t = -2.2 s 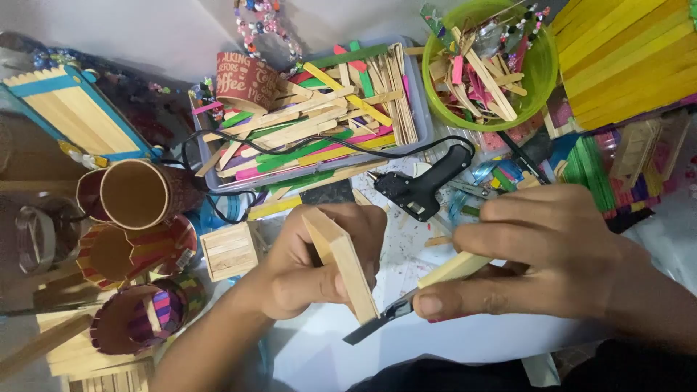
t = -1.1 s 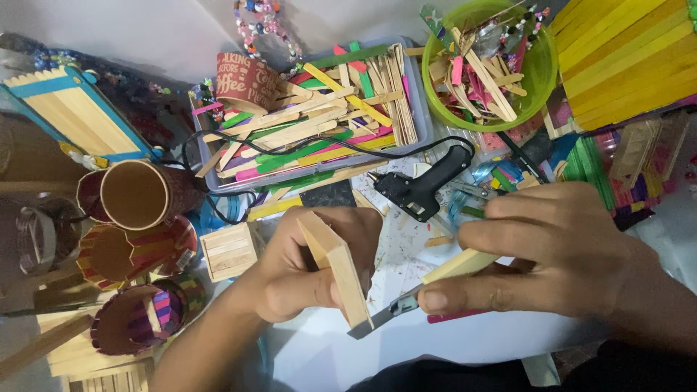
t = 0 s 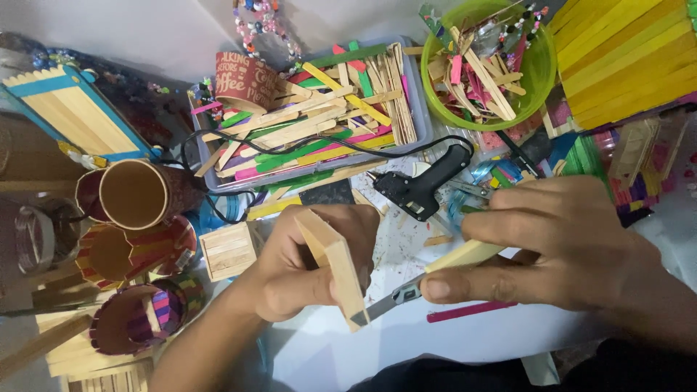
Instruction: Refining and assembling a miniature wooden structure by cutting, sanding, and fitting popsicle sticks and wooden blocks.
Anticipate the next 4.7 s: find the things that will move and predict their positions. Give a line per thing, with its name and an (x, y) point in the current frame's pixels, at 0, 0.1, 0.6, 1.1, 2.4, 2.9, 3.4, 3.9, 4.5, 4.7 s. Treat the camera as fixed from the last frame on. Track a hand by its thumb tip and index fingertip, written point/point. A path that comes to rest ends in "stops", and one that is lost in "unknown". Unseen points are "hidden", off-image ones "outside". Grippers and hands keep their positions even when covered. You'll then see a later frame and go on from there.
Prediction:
small shallow wooden tray: (333, 267) (344, 267) (354, 257) (347, 234) (353, 259) (356, 266) (340, 232) (333, 201) (336, 208) (357, 219)
pale yellow utility knife: (454, 261) (454, 261) (489, 227) (458, 226) (451, 245) (453, 244) (500, 187) (521, 115) (504, 206) (507, 206)
left hand: (349, 284)/(361, 283) (361, 284)/(364, 284) (372, 277)/(370, 280) (366, 248)/(355, 248) (373, 276)/(368, 277) (374, 280)/(375, 286) (363, 249)/(375, 217) (365, 201)/(367, 180) (349, 199)/(372, 187) (360, 216)/(395, 194)
right hand: (441, 287)/(426, 283) (434, 307)/(422, 284) (461, 240)/(455, 240) (438, 237)/(415, 234) (437, 267)/(414, 269) (436, 261)/(416, 263) (497, 180)/(497, 154) (498, 139)/(513, 49) (544, 217)/(504, 196) (459, 272)/(442, 209)

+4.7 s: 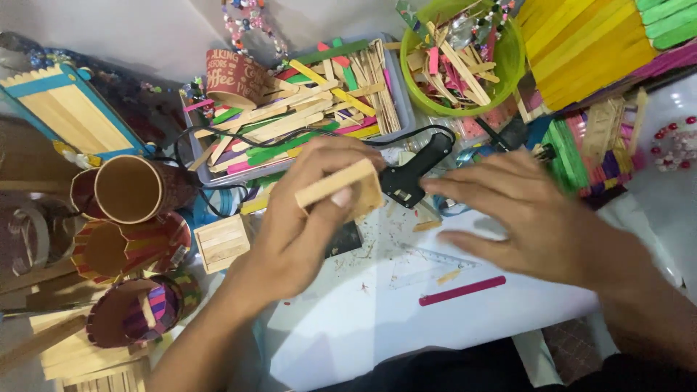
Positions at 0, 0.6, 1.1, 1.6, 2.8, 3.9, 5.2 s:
small shallow wooden tray: (342, 191) (338, 234) (325, 240) (301, 216) (330, 209) (325, 203) (324, 214)
pale yellow utility knife: (489, 188) (498, 173) stops
black sandpaper piece with green back: (345, 238) hidden hidden (384, 134) (374, 234) (355, 246) (362, 265)
left hand: (344, 185)/(377, 168) (355, 222)/(364, 216) (334, 241)/(330, 223) (324, 221)/(317, 203) (347, 236)/(339, 219) (346, 240)/(347, 229) (345, 245)/(348, 226)
right hand: (444, 249)/(425, 190) (399, 226)/(391, 215) (345, 241)/(331, 235) (425, 147)/(433, 137) (376, 264)/(358, 259) (362, 261)/(341, 253) (369, 268)/(345, 259)

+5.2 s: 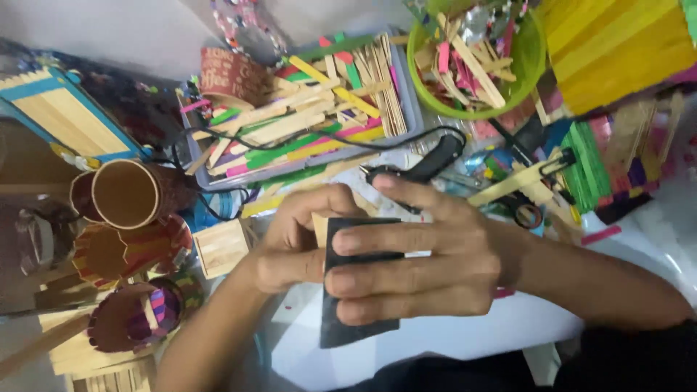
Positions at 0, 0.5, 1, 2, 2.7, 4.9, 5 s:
small shallow wooden tray: (320, 230) (329, 243) (339, 257) (398, 215) (379, 231) (346, 203) (334, 202)
black sandpaper piece with green back: (362, 280) (352, 247) (387, 105) (432, 190) (426, 212) (381, 184) (380, 208)
left hand: (342, 266)/(347, 240) (353, 252)/(361, 224) (345, 267)/(360, 237) (370, 237)/(369, 212) (359, 269)/(371, 189) (353, 248)/(370, 173) (352, 253)/(368, 170)
right hand: (368, 286)/(341, 279) (388, 279)/(332, 264) (444, 111)/(392, 77) (411, 226)/(411, 198) (411, 242)/(416, 229) (413, 247)/(366, 193) (397, 235)/(366, 198)

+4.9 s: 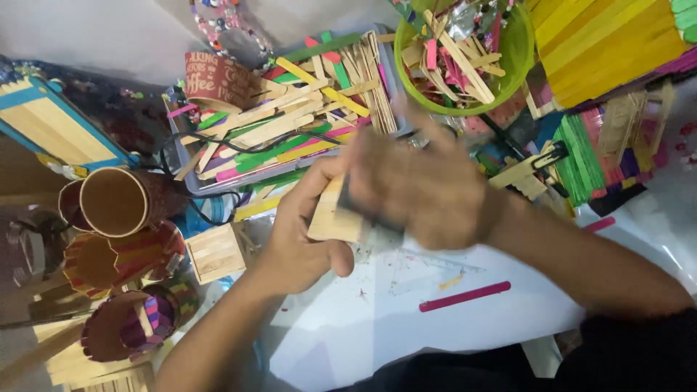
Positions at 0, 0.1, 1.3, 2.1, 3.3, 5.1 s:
small shallow wooden tray: (335, 212) (324, 212) (291, 231) (342, 261) (355, 273) (355, 273)
black sandpaper piece with green back: (372, 191) (372, 215) (411, 103) (399, 248) (450, 230) (356, 261)
miniature popsicle-stick stool: (216, 254) (216, 254) (216, 254) (216, 254) (341, 226) (328, 208)
left hand: (345, 257)/(362, 180) (344, 261)/(360, 176) (303, 305)/(335, 174) (269, 286)/(245, 207) (334, 286)/(352, 156) (325, 265)/(300, 173)
right hand: (406, 254)/(357, 201) (390, 242)/(358, 206) (433, 115)/(409, 70) (366, 275)/(364, 242) (437, 249)/(401, 189) (388, 282)/(346, 250)

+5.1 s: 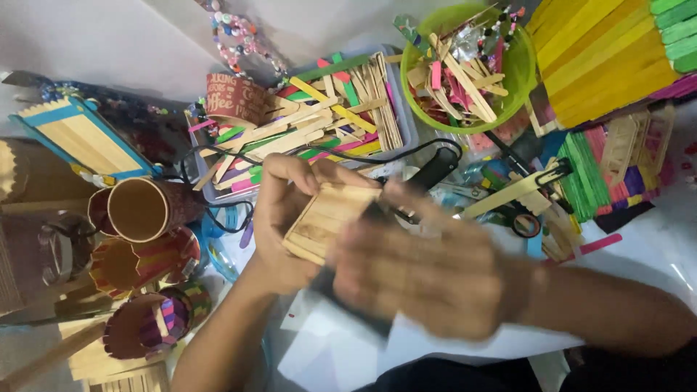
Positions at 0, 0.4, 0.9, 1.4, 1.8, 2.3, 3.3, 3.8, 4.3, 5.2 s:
black sandpaper piece with green back: (357, 272) (366, 246) (377, 223) (418, 104) (389, 206) (365, 232) (367, 192) (367, 207) (396, 133) (370, 328)
miniature popsicle-stick stool: (330, 225) (324, 225) (327, 240) (331, 247) (331, 229) (319, 218) (329, 209) (326, 211) (331, 222) (223, 177)
left hand: (327, 276)/(307, 188) (334, 254)/(306, 192) (308, 294)/(294, 181) (300, 303)/(290, 181) (336, 286)/(300, 182) (355, 248)/(319, 188) (328, 217)/(330, 165) (324, 218)/(328, 182) (313, 236)/(321, 190) (253, 215)/(181, 142)
right hand: (387, 293)/(348, 262) (396, 239)/(355, 225) (399, 274)/(356, 250) (446, 133)/(431, 90) (399, 261)/(356, 225) (384, 237)/(359, 221) (397, 208)/(374, 178) (391, 224)/(372, 191) (414, 155)/(401, 113) (361, 301)/(338, 254)

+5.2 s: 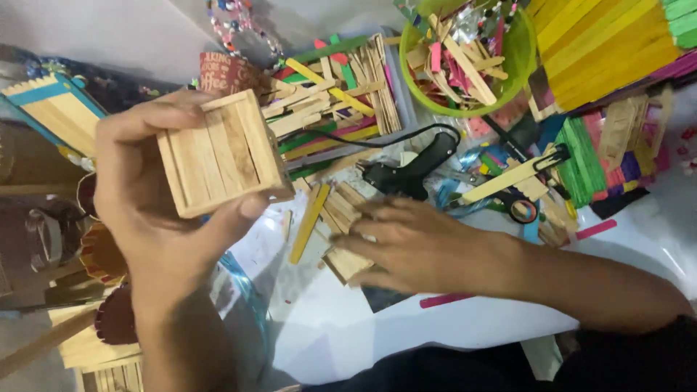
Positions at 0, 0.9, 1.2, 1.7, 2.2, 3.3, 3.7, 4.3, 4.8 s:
small shallow wooden tray: (348, 261) (417, 201) (417, 197) (418, 185) (421, 201) (416, 199) (412, 199) (410, 184) (398, 174)
miniature popsicle-stick stool: (221, 156) (328, 220) (343, 223) (344, 219) (343, 222) (339, 220) (337, 226) (340, 216) (338, 210)
left hand: (253, 194)/(179, 117) (361, 261)/(331, 153) (374, 263)/(345, 159) (377, 251)/(340, 157) (375, 252)/(344, 160) (367, 252)/(345, 166) (366, 256)/(347, 171) (369, 246)/(350, 164) (367, 241)/(350, 162)
right hand: (359, 289)/(336, 242) (449, 248)/(411, 151) (447, 238)/(397, 147) (450, 223)/(399, 139) (449, 236)/(421, 155) (439, 233)/(422, 155) (437, 234)/(413, 154) (427, 219)/(414, 138) (411, 198)/(404, 126)

